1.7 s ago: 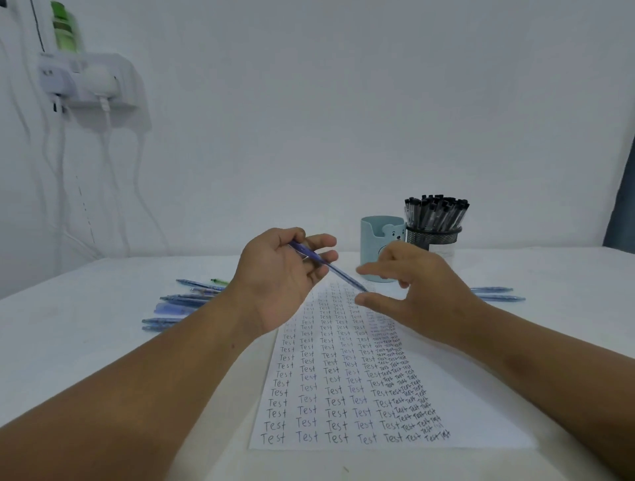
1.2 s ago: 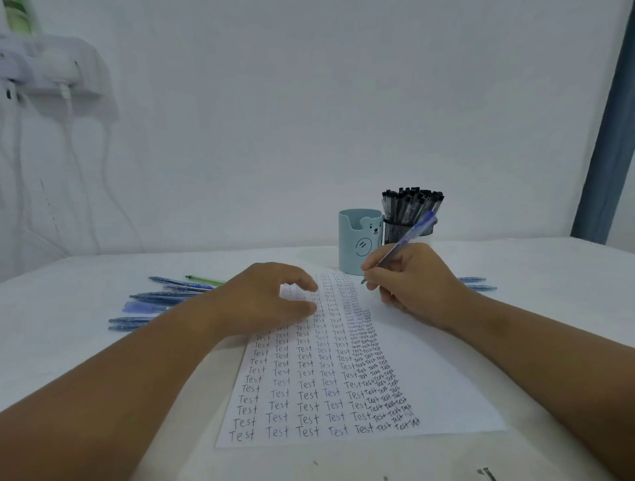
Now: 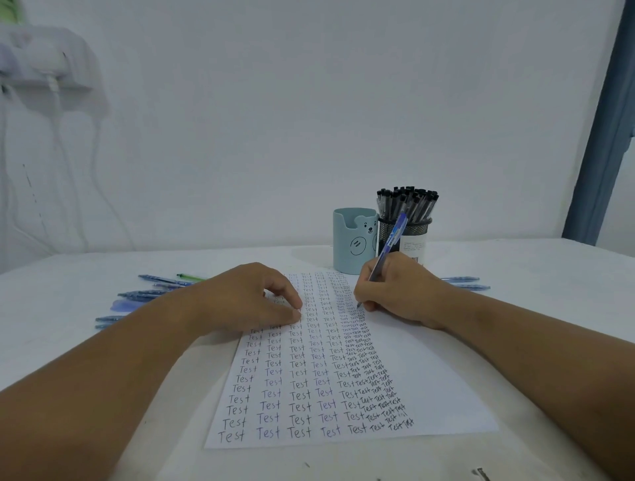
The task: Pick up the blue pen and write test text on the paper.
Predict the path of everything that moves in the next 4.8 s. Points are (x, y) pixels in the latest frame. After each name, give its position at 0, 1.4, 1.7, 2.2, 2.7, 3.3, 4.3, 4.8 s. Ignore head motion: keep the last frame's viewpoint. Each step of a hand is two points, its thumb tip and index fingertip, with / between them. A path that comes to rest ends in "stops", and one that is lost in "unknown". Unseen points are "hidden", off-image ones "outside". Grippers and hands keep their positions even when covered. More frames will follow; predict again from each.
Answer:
blue retractable ballpoint pen: (383, 258) (382, 257) (383, 257) (383, 257) (397, 247) (380, 245) (367, 271) (403, 265)
right hand: (360, 293)/(363, 302) (359, 292)/(364, 300) (360, 290)/(364, 299) (360, 291)/(364, 299) (364, 252)/(363, 277) (371, 244)/(351, 239) (350, 268)/(344, 272) (396, 264)/(379, 259)

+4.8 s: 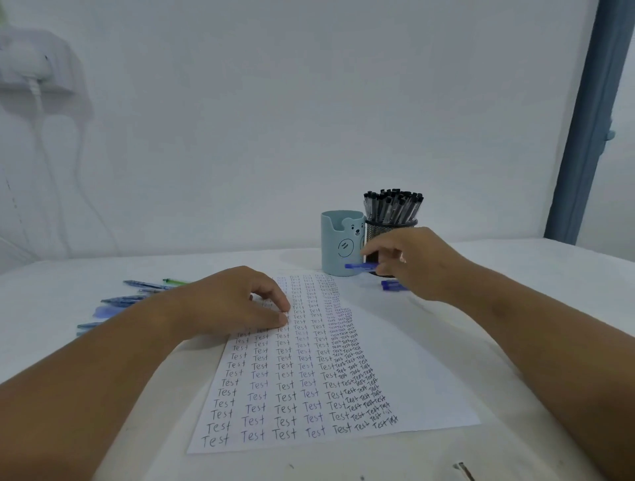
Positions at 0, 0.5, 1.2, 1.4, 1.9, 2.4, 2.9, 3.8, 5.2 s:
blue retractable ballpoint pen: (389, 266) (420, 286) (427, 284) (430, 284) (430, 284) (430, 284) (430, 284) (430, 284) hidden
blue retractable ballpoint pen: hidden hidden hidden hidden (169, 317) (191, 278) (209, 251) (245, 261) (368, 258)
left hand: (291, 317)/(293, 309) (291, 318)/(293, 309) (291, 317)/(294, 307) (271, 294)/(278, 288) (211, 316)/(222, 309) (219, 238)/(224, 246) (173, 214)/(174, 219) (207, 229)/(204, 234) (323, 325)/(318, 304)
right hand: (383, 265)/(366, 260) (418, 290)/(402, 283) (353, 292)/(345, 290) (315, 305)/(310, 301) (315, 310)/(309, 310) (314, 310)/(309, 310) (314, 310)/(309, 310) (321, 276)/(311, 281) (344, 291)/(345, 297)

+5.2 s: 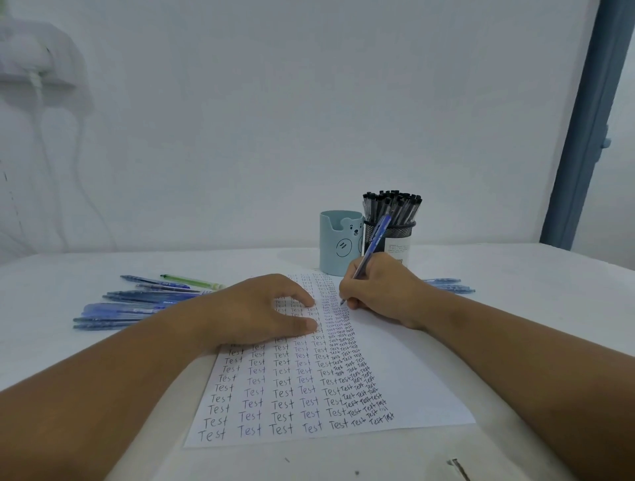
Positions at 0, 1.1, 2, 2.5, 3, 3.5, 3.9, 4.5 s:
blue retractable ballpoint pen: (366, 258) (365, 258) (364, 256) (364, 256) (363, 255) (366, 243) (353, 259) (358, 274)
right hand: (341, 290)/(343, 296) (342, 288)/(347, 297) (342, 287)/(348, 294) (341, 286)/(346, 291) (341, 287)/(350, 292) (343, 238)/(349, 261) (338, 261)/(353, 278) (333, 272)/(349, 290)

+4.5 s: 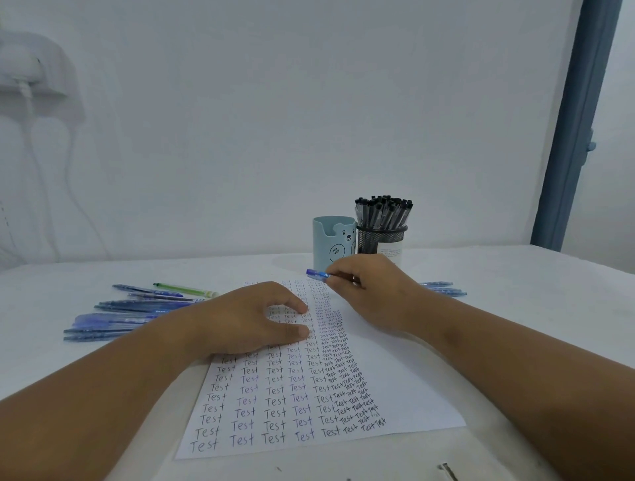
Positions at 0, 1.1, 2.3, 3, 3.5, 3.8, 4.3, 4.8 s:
blue retractable ballpoint pen: (349, 281) (397, 290) (421, 291) (421, 291) (421, 291) (421, 291) (421, 291) hidden
blue retractable ballpoint pen: hidden hidden hidden (171, 307) (172, 228) (172, 242) (214, 260) (270, 268)
left hand: (312, 329)/(311, 310) (310, 331)/(309, 311) (302, 318)/(302, 299) (202, 306)/(208, 306) (177, 204)/(185, 204) (142, 213)/(143, 206) (180, 231)/(173, 232) (240, 231)/(244, 241)
right hand: (326, 278)/(342, 296) (386, 285)/(368, 283) (307, 308)/(299, 305) (305, 316)/(299, 315) (304, 316)/(299, 316) (304, 318)/(298, 315) (305, 316)/(298, 313) (295, 293)/(299, 290)

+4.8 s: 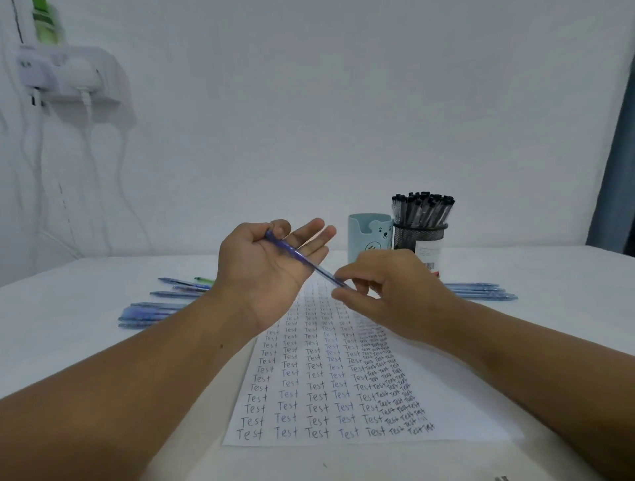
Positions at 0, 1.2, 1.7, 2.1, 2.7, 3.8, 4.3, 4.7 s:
blue retractable ballpoint pen: (310, 263) (399, 259) (397, 260) (397, 259) (395, 259) (394, 258) (404, 239) (395, 250)
left hand: (280, 226)/(285, 236) (337, 320)/(337, 307) stops
right hand: (333, 289)/(337, 287) (372, 291)/(374, 296) (374, 290)/(375, 300) (375, 290)/(377, 300) (375, 291)/(378, 302) (375, 289)/(377, 298) (387, 241)/(387, 271) (387, 250)/(374, 254)

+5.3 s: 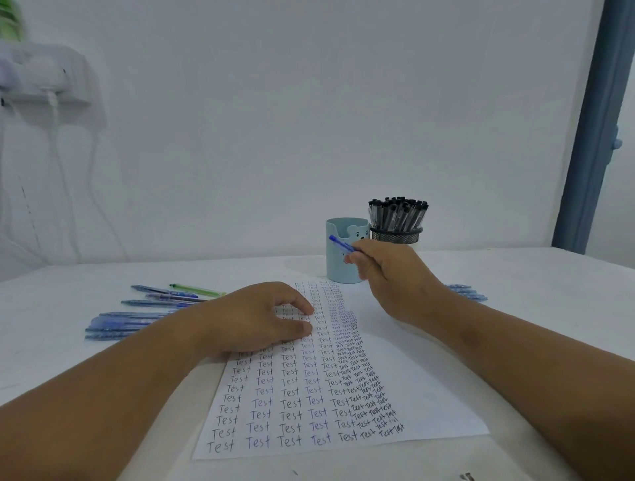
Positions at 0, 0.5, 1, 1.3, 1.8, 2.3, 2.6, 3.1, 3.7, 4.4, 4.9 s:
blue retractable ballpoint pen: (367, 258) (419, 290) (428, 292) (432, 290) (432, 290) (432, 290) (432, 290) hidden hidden hidden hidden
blue retractable ballpoint pen: hidden hidden hidden hidden hidden (156, 335) (162, 330) (224, 255) (263, 271) (367, 245) (376, 262)
left hand: (313, 325)/(314, 312) (313, 324)/(314, 312) (313, 324)/(314, 312) (313, 325)/(314, 312) (301, 305)/(303, 294) (195, 319)/(210, 314) (209, 331)/(214, 324) (212, 209)/(225, 206) (229, 244)/(228, 240) (307, 290)/(311, 280) (315, 321)/(315, 309)
right hand: (354, 253)/(353, 268) (402, 288)/(392, 286) (424, 291)/(403, 295) (424, 287)/(400, 296) (319, 311)/(314, 306) (320, 314)/(315, 314) (320, 313)/(314, 314) (319, 313)/(314, 314) (323, 283)/(313, 287) (358, 274)/(360, 290) (350, 291)/(351, 303)

